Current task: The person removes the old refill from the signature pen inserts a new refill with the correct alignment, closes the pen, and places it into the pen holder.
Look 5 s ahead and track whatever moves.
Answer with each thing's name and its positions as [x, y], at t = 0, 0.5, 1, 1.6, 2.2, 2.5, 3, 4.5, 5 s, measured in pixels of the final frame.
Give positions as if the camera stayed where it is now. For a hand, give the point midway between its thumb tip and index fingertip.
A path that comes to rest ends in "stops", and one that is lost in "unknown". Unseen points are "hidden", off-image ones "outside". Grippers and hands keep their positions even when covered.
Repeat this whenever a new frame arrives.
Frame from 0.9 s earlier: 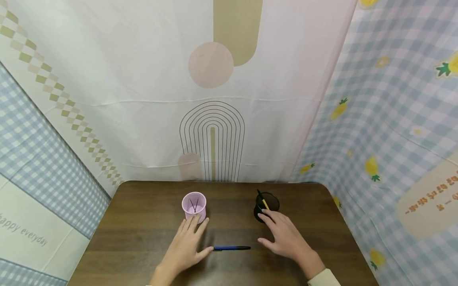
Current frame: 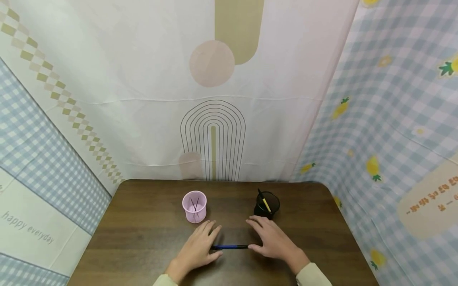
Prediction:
blue pen barrel: [225, 247] [225, 247] [225, 247] [225, 247] [231, 246] [231, 246] [231, 246] [232, 231] [234, 222]
left hand: [223, 238] [227, 242] [230, 244] [229, 248] [229, 248] [228, 246] [228, 245] [224, 230] [225, 221]
right hand: [248, 232] [242, 239] [240, 245] [239, 249] [240, 248] [240, 247] [239, 246] [242, 231] [244, 222]

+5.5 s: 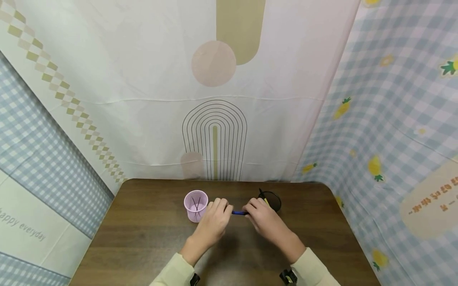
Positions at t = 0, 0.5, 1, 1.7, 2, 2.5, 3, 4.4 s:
blue pen barrel: [236, 213] [238, 203] [240, 196] stops
left hand: [229, 211] [230, 199] [233, 194] [232, 193] [233, 192] [234, 192] stops
right hand: [245, 213] [248, 204] [251, 198] stops

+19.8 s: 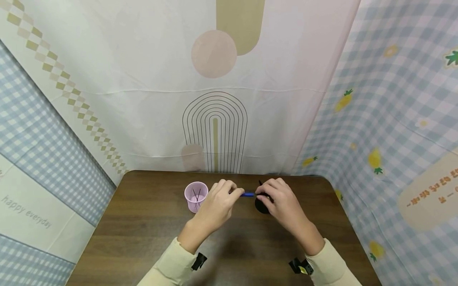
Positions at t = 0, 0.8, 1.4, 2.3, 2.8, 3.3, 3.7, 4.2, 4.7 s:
blue pen barrel: [247, 195] [245, 194] [241, 194] [236, 193] [235, 195] [234, 202] [232, 208] [227, 216] [225, 224]
left hand: [240, 192] [237, 192] [234, 192] [229, 192] [229, 194] [229, 201] [227, 207] [221, 215] [222, 222]

